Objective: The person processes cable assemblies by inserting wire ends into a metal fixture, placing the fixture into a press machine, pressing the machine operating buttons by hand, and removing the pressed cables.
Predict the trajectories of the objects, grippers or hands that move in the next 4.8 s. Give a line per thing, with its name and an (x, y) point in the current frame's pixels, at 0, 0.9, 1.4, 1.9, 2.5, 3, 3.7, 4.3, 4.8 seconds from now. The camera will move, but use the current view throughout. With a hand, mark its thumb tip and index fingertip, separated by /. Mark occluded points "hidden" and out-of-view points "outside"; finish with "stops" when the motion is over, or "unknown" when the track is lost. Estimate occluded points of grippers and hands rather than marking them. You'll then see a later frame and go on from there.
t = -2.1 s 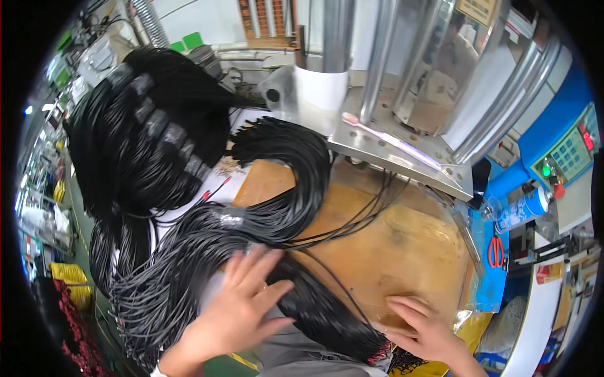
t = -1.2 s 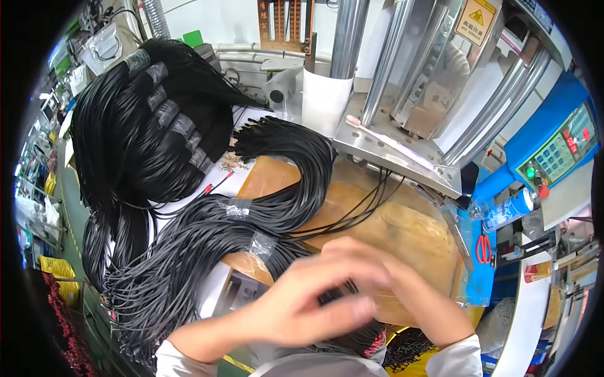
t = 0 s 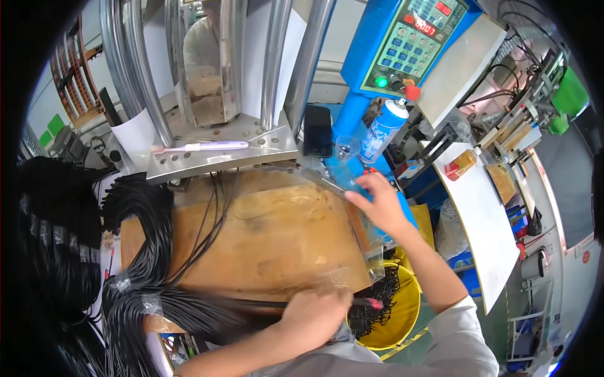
slotted metal fixture bar: (332, 187) (288, 196) (283, 200) (291, 199) (288, 200) (278, 201) (296, 196) (280, 206) (294, 251)
bunch of four black cables: (316, 303) (261, 254) (262, 259) (263, 254) (266, 252) (269, 252) (276, 247) (275, 260) (300, 282)
left hand: (348, 306)/(340, 303) (280, 212)/(279, 216) (282, 216)/(282, 225) (275, 208)/(277, 217) (266, 199)/(272, 208) (270, 205)/(270, 212) (266, 200)/(269, 206) (268, 211)/(269, 217) (209, 177)/(209, 173)
right hand: (354, 194)/(360, 184) (295, 188)/(282, 181) (290, 197)/(278, 188) (299, 191)/(286, 183) (296, 196)/(281, 190) (289, 203)/(277, 195) (296, 191)/(293, 193) (278, 218)/(279, 210) (280, 180)/(281, 176)

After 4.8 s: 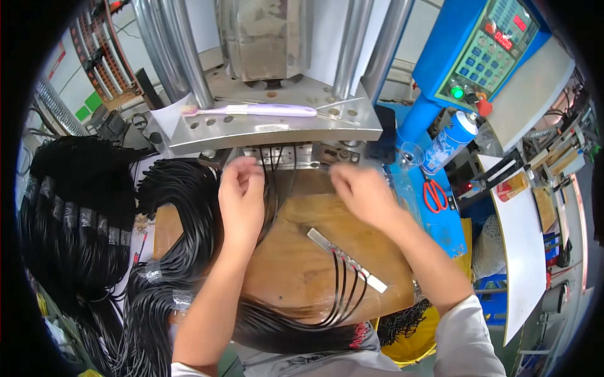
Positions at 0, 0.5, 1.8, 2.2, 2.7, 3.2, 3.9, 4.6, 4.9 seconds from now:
slotted metal fixture bar: (346, 259) (346, 259) (346, 259) (339, 236) (326, 146) hidden hidden hidden hidden
slotted metal fixture bar: hidden hidden (401, 207) (418, 218) stops
bunch of four black cables: (273, 193) (270, 189) (146, 197) hidden hidden hidden hidden hidden hidden
bunch of four black cables: (347, 297) (347, 297) (347, 297) (335, 303) (288, 179) (295, 159) (274, 205) (277, 201) (279, 194)
black plastic molding runner: hidden hidden (397, 216) (415, 225) stops
left hand: (263, 171)/(263, 165) (272, 171)/(274, 169) (130, 187)/(132, 201) (377, 272)/(356, 238) (311, 210)/(300, 185) (300, 181)/(292, 174) (292, 157)/(281, 135) (293, 157)/(284, 137) (275, 154)/(266, 138)
right hand: (340, 181)/(341, 176) (340, 109)/(334, 102) (410, 238)/(415, 226) (382, 251)/(377, 243) (338, 123)/(335, 116) (302, 115)/(300, 103) (289, 149)/(288, 139) (287, 143)/(287, 134) (302, 146)/(305, 137)

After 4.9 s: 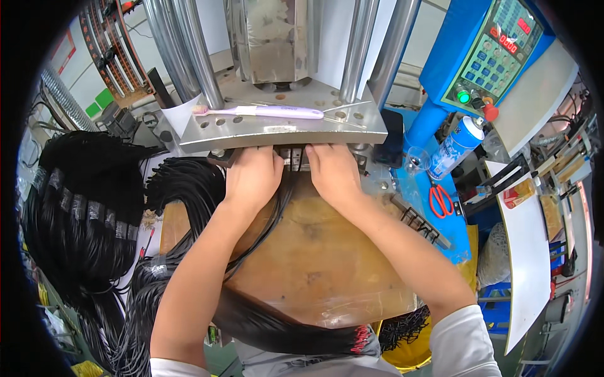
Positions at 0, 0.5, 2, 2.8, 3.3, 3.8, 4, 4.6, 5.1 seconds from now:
bunch of four black cables: (284, 196) (280, 202) (266, 223) stops
taped cable bundle with black plugs: (200, 212) (200, 212) (200, 212) (200, 212) (202, 243) (190, 243) (188, 239) (194, 240) (194, 240)
left hand: (281, 156)/(273, 140) (268, 157)/(273, 146) (211, 322)/(219, 304) (221, 331)/(204, 291) (181, 278)/(172, 257) (159, 280)/(154, 250) (152, 280)/(144, 248) (204, 281)/(167, 254) (233, 287)/(237, 260)
right hand: (308, 149)/(311, 140) (307, 150)/(304, 139) (380, 315)/(358, 292) (370, 322)/(356, 300) unknown

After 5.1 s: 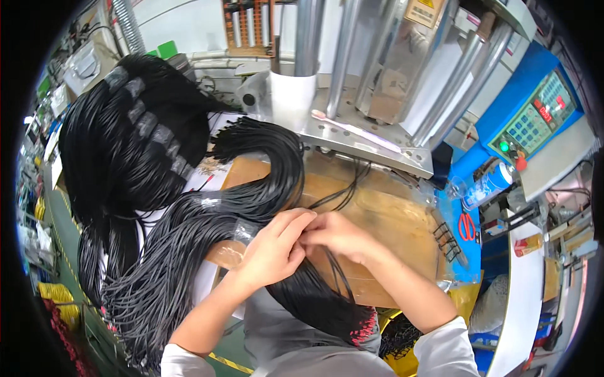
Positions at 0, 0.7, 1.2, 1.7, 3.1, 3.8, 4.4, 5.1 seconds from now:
bunch of four black cables: (335, 269) (375, 268) (397, 245) (358, 234) (356, 237) (353, 237) (356, 239) (358, 243)
black plastic molding runner: (446, 242) (446, 242) (446, 242) hidden (432, 317) hidden hidden hidden
left hand: (293, 242)/(312, 217) (338, 278)/(333, 269) (421, 240)/(417, 245) (382, 192)/(386, 196) (380, 194)/(384, 199) (376, 195)/(381, 199) (380, 199)/(382, 203) (385, 200)/(386, 207)
right hand: (306, 244)/(309, 246) (418, 279)/(420, 277) (451, 234)/(454, 225) (459, 260)/(460, 255) (426, 319)/(423, 323) (366, 344)/(379, 324) (389, 334)/(401, 322) (385, 343)/(399, 332)

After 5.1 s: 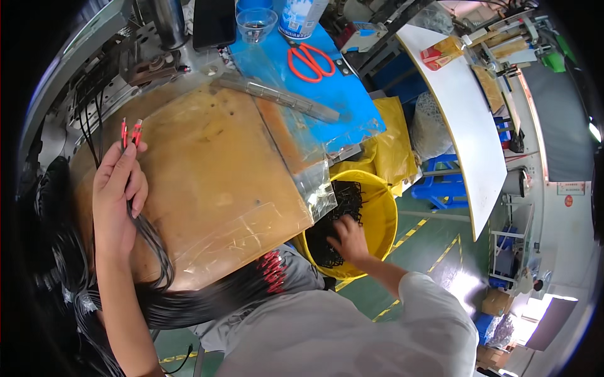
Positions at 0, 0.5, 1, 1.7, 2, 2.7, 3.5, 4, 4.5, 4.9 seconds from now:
slotted metal fixture bar: (278, 96) (278, 96) (272, 93) (151, 117) (146, 118) (148, 126) (144, 141) (152, 131) (149, 146) (178, 191)
bunch of four black cables: (143, 226) (130, 229) (120, 235) (146, 230) (136, 221) (134, 224) (141, 230) (148, 219) (150, 229) (183, 245)
left hand: (132, 145)/(147, 145) (138, 141)/(147, 147) (131, 133)/(137, 137) (165, 156)/(164, 160) (153, 149)/(162, 154) (135, 144)/(141, 160) (139, 156)/(145, 167) (136, 146)/(145, 152) (142, 153)/(149, 164) (105, 140)/(115, 149)
right hand: (333, 239)/(339, 220) (358, 229)/(356, 226) (276, 101)/(292, 93) (165, 112)/(159, 102) (164, 113)/(155, 110) (165, 120)/(151, 118) (162, 135)/(151, 127) (160, 139)/(161, 129) (162, 159)/(163, 148) (180, 151)/(180, 145)

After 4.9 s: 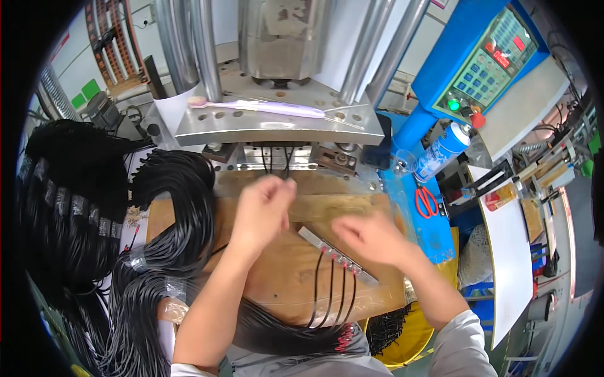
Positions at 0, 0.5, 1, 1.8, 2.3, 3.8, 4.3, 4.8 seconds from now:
slotted metal fixture bar: hidden hidden hidden (398, 222) (410, 227) hidden hidden hidden
bunch of four black cables: (277, 165) (273, 188) (297, 206) (161, 190) hidden hidden hidden hidden
bunch of four black cables: (335, 292) (335, 292) (335, 292) (335, 292) (334, 290) (281, 173) (282, 207) (276, 209)
black plastic molding runner: hidden hidden hidden (391, 223) (403, 228) hidden hidden hidden
left hand: (292, 188)/(293, 199) (276, 169)/(277, 168) (298, 186)/(315, 197) (158, 175)/(163, 185) (266, 227)/(268, 199) (303, 212)/(295, 190) (295, 179)/(288, 154) (286, 158)/(279, 143)
right hand: (340, 229)/(337, 224) (339, 113)/(331, 106) (335, 141)/(330, 140) (402, 222)/(408, 217) (368, 279)/(368, 263) (325, 122)/(326, 115) (298, 124)/(296, 113) (284, 151)/(284, 140)

